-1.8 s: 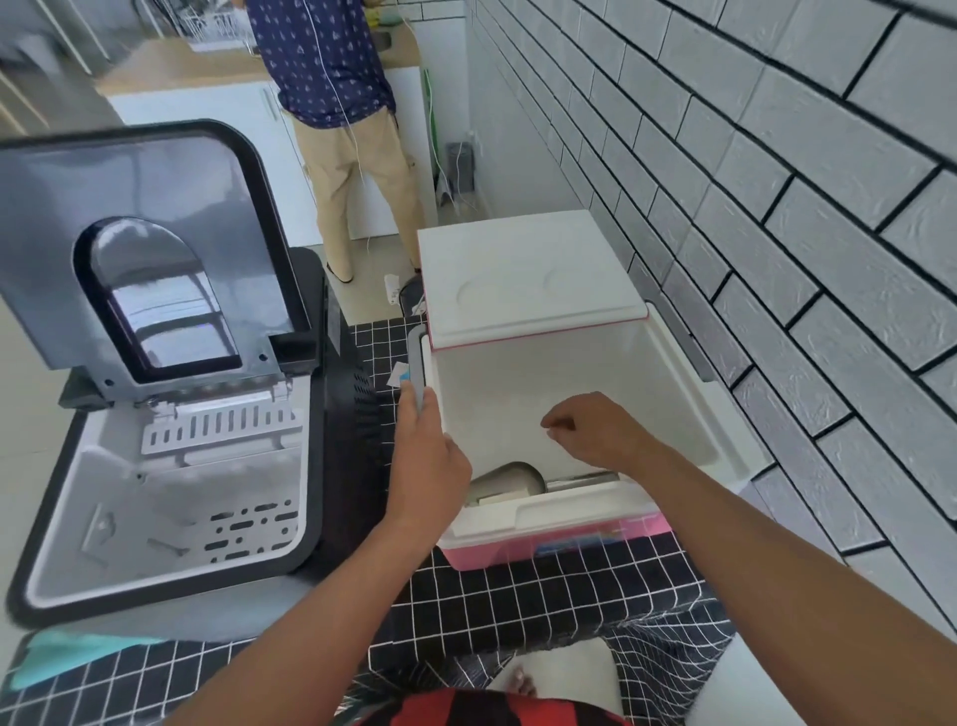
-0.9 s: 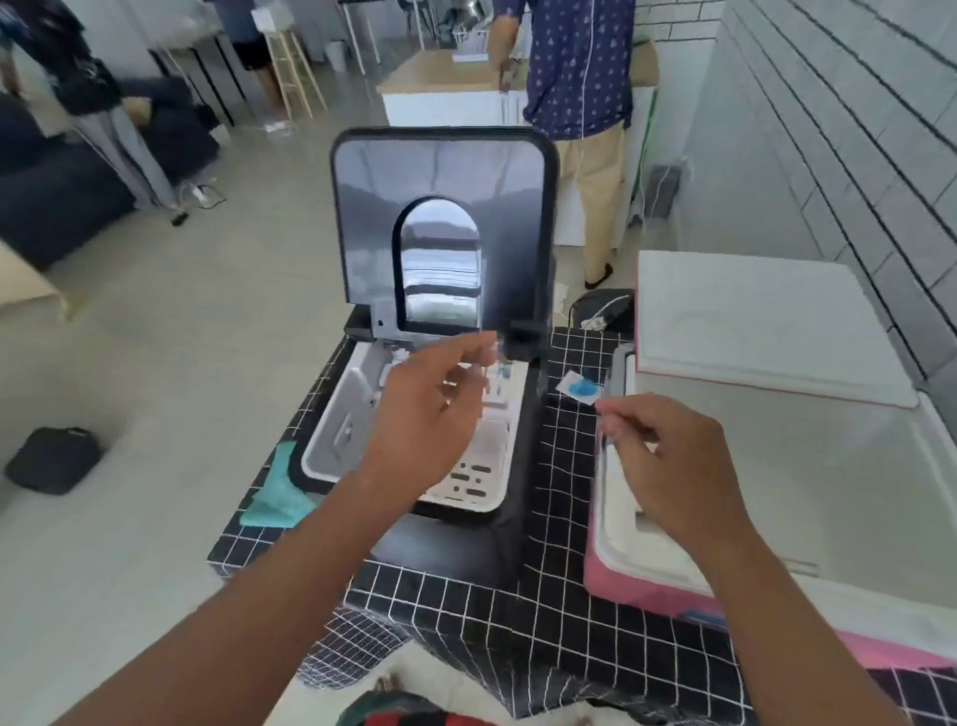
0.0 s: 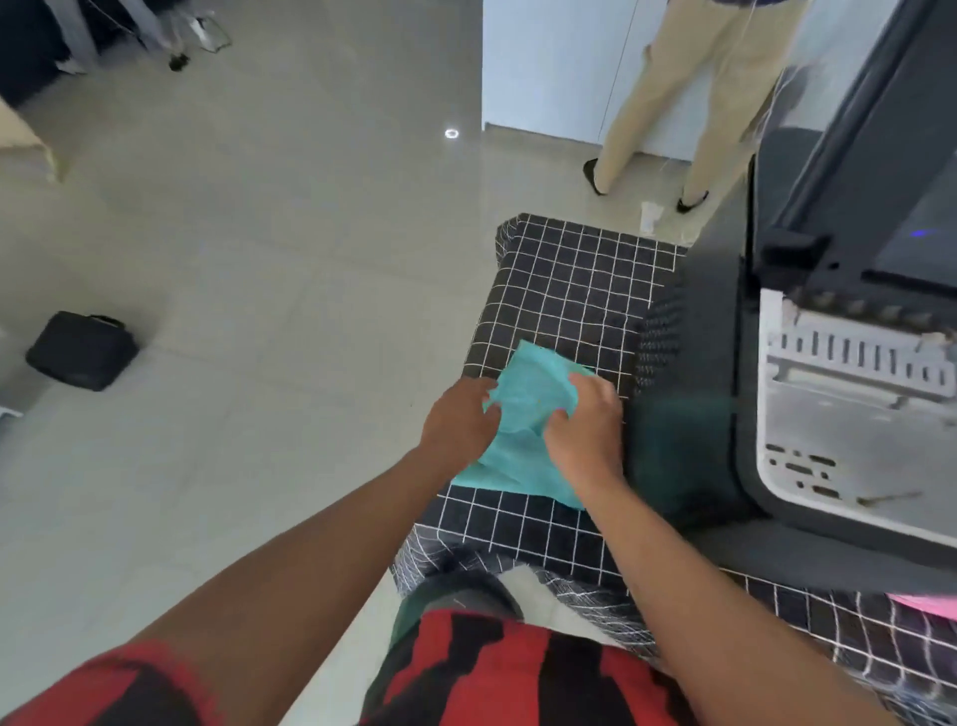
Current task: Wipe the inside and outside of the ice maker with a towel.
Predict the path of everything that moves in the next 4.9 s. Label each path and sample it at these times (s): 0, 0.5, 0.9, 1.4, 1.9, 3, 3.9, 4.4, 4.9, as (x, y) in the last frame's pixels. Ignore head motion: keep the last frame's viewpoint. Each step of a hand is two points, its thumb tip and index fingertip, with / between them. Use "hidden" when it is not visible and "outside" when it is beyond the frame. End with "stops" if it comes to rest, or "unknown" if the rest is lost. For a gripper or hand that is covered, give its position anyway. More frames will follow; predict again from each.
teal towel: (526, 422) (533, 424) (525, 433) (565, 405) (726, 387) (766, 370) (839, 481) (884, 612) outside
left hand: (495, 404)/(493, 384) (505, 401)/(486, 413) (496, 437)/(461, 431) (530, 418)/(529, 405) (689, 318)/(695, 270) (768, 348)/(779, 310) (765, 457)/(773, 397) (880, 545)/(900, 514) outside/(921, 517)
right hand: (564, 412)/(571, 378) (590, 414)/(581, 419) (567, 436)/(582, 435) (606, 411)/(624, 408) (790, 388)/(783, 395) (828, 522)/(803, 470) outside/(947, 495) outside outside

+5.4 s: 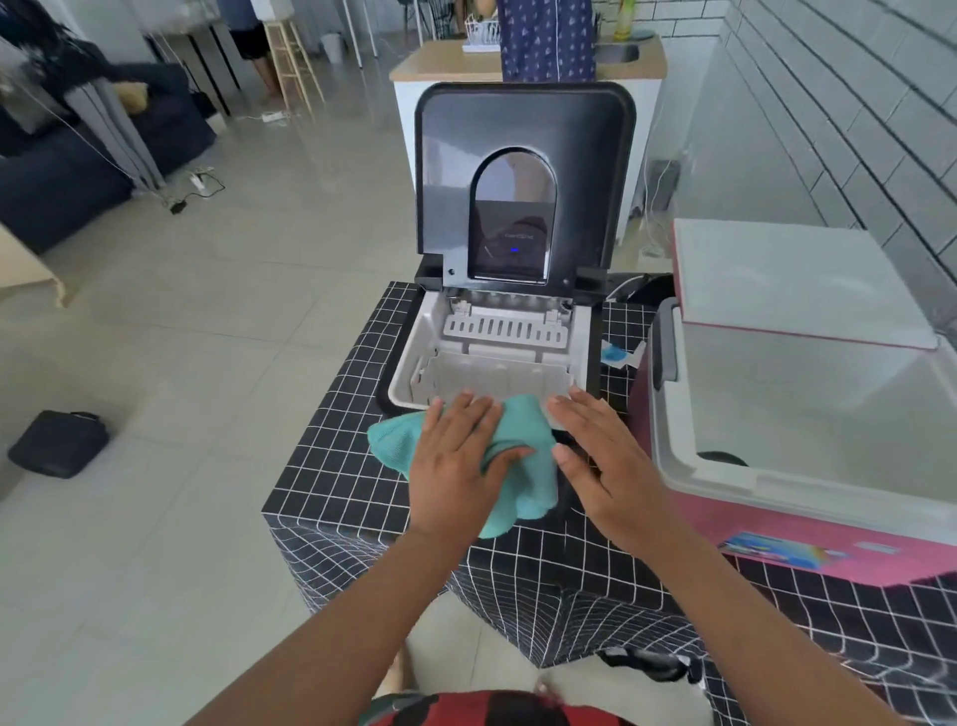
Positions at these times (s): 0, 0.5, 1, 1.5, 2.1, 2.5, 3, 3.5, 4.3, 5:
teal towel: (486, 461) (549, 474) (567, 461) (572, 451) (597, 390) (584, 440) (583, 434) (590, 375) (579, 458) (513, 464)
left hand: (522, 443)/(493, 408) (504, 443)/(501, 416) (516, 441)/(520, 418) (519, 441)/(527, 417) (518, 442)/(527, 420) (512, 442)/(522, 421) (514, 443)/(521, 421) (517, 445)/(523, 421) (516, 443)/(524, 422) (439, 428)/(447, 409)
right hand: (559, 444)/(549, 396) (591, 424)/(576, 407) (593, 414)/(595, 387) (578, 386)/(564, 363) (591, 324)/(583, 308) (594, 399)/(602, 361) (587, 399)/(600, 359) (591, 329)/(584, 304) (578, 448)/(577, 402) (536, 466)/(534, 432)

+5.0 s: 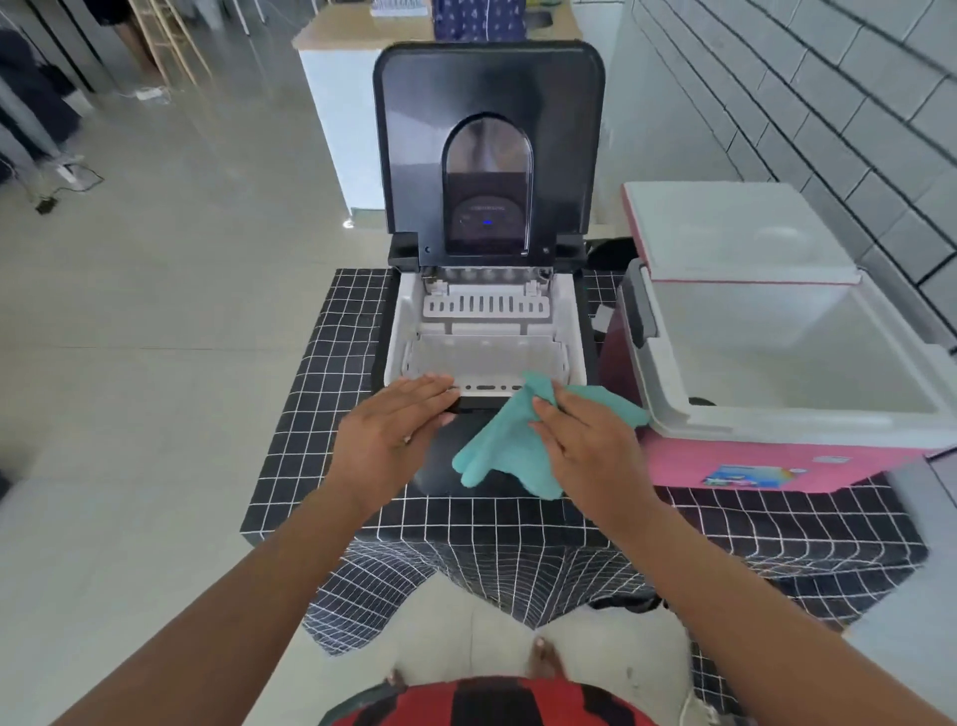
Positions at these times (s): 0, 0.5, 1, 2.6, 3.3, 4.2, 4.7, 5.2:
teal towel: (523, 437) (407, 462) (319, 330) (394, 283) (493, 315) (549, 262) (514, 325) (503, 350)
black ice maker lid: (487, 154) (487, 154) (487, 154) (478, 315) (483, 327) stops
left hand: (446, 413)/(452, 392) (418, 428)/(420, 394) (302, 273)/(311, 261) (388, 230)/(382, 232) (469, 235)/(478, 231) (424, 266)/(430, 237) (422, 269)/(430, 239) (532, 303)/(509, 270)
right hand: (545, 436)/(541, 403) (442, 404)/(439, 384) (401, 252)/(404, 223) (438, 396)/(461, 356) (516, 267)/(544, 225) (516, 251)/(544, 222) (476, 330)/(481, 285) (587, 295)/(583, 257)

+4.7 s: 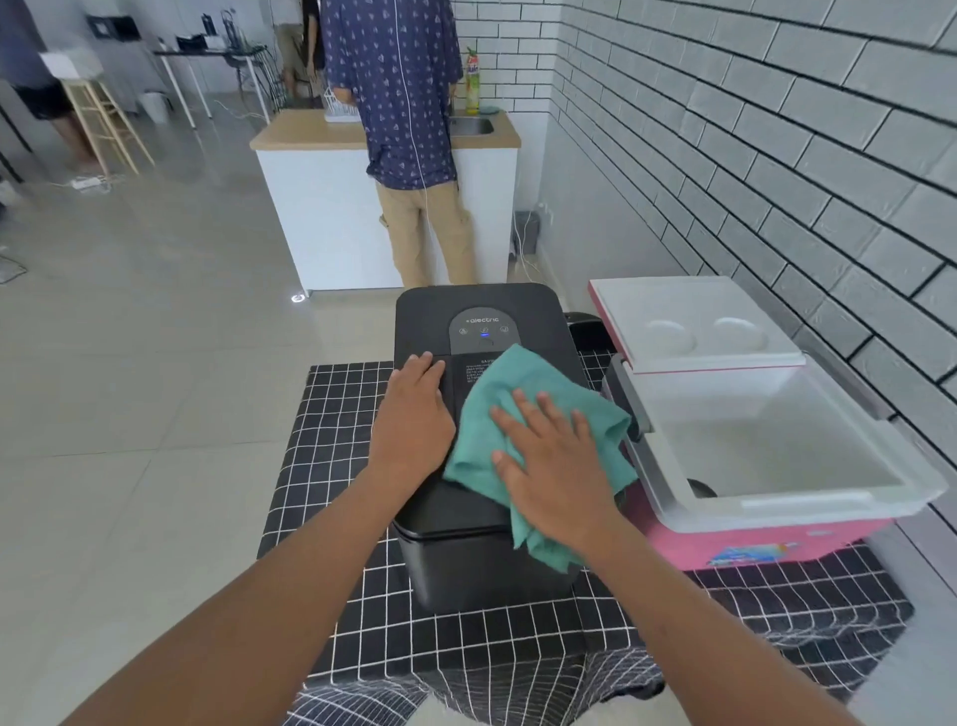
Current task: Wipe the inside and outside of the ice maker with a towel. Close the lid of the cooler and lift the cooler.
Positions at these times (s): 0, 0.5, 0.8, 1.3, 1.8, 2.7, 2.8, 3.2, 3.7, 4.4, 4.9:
teal towel: (531, 442) (525, 470) (467, 433) (431, 373) (482, 475) (500, 487) (496, 493) (413, 518) (203, 568) (304, 572) (317, 542)
left hand: (431, 388)/(435, 357) (550, 423)/(520, 388) (506, 408)/(471, 362) (446, 347)/(429, 315) (512, 445)/(487, 393) (442, 460)/(402, 422) (440, 469)/(395, 450) (338, 494)/(327, 490) (158, 500)/(173, 482) (290, 518)/(293, 514) (281, 462)/(291, 465)
right hand: (496, 451)/(493, 403) (600, 412)/(591, 376) (568, 387)/(568, 365) (554, 392)/(568, 359) (555, 393)/(566, 360) (490, 413)/(501, 416) (485, 414)/(505, 418) (434, 420)/(432, 419) (280, 496)/(269, 482) (364, 509)/(362, 500) (324, 455)/(335, 439)

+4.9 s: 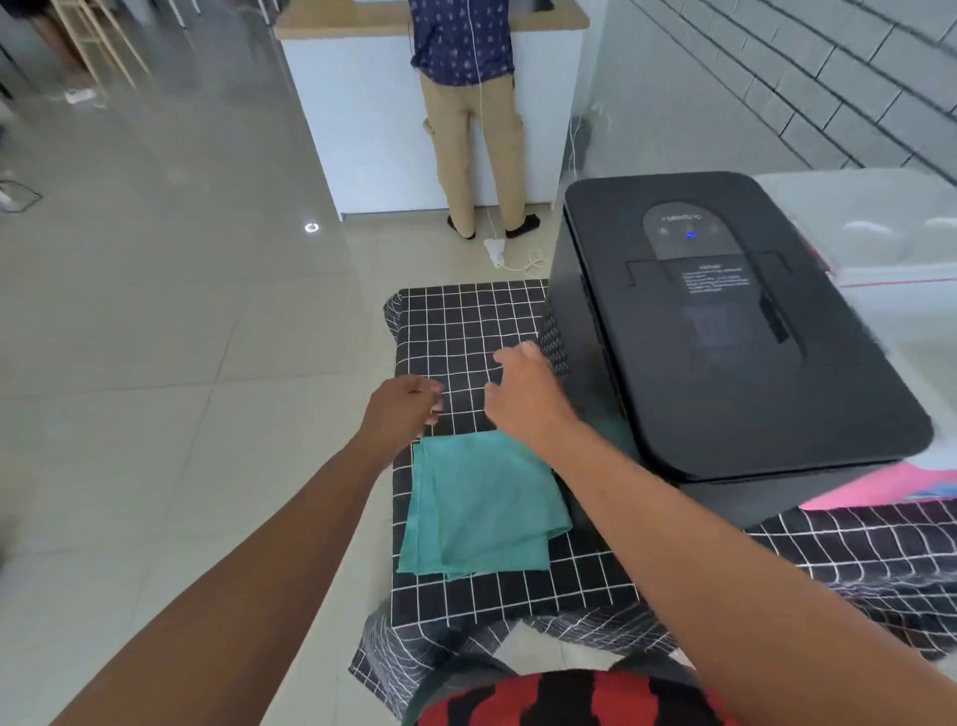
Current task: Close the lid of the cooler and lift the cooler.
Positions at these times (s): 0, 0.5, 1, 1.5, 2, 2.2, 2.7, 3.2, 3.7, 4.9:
pink and white cooler: (905, 359) (905, 359) (905, 359) (921, 388) (931, 377) outside outside outside outside outside
left hand: (434, 391)/(444, 394) (684, 166)/(688, 179) outside/(926, 209) (896, 221)/(847, 232) (935, 180)/(897, 190) outside/(911, 146) outside outside outside outside/(933, 318)
right hand: (495, 382)/(498, 365) (799, 197)/(814, 154) outside outside outside outside outside outside outside outside

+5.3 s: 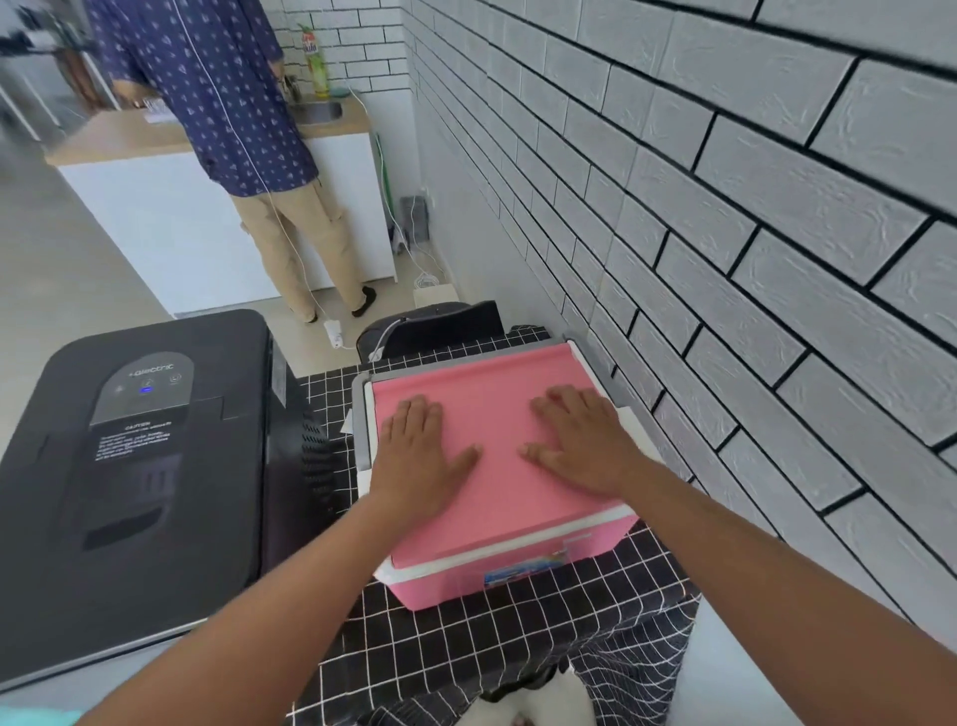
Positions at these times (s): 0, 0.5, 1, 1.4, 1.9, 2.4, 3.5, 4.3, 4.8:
pink and white cooler: (493, 464) (508, 465) (505, 462) (508, 478) (513, 479) (505, 505) hidden hidden hidden
left hand: (477, 442)/(435, 398) (452, 430)/(425, 369) (454, 415)/(433, 336) (429, 386)/(452, 343) (446, 391)/(458, 349) (445, 398)/(470, 354) unknown
right hand: (522, 445)/(534, 400) (515, 430)/(489, 348) (511, 404)/(505, 317) (536, 361)/(516, 334) (533, 370)/(525, 347) (538, 389)/(527, 355) unknown

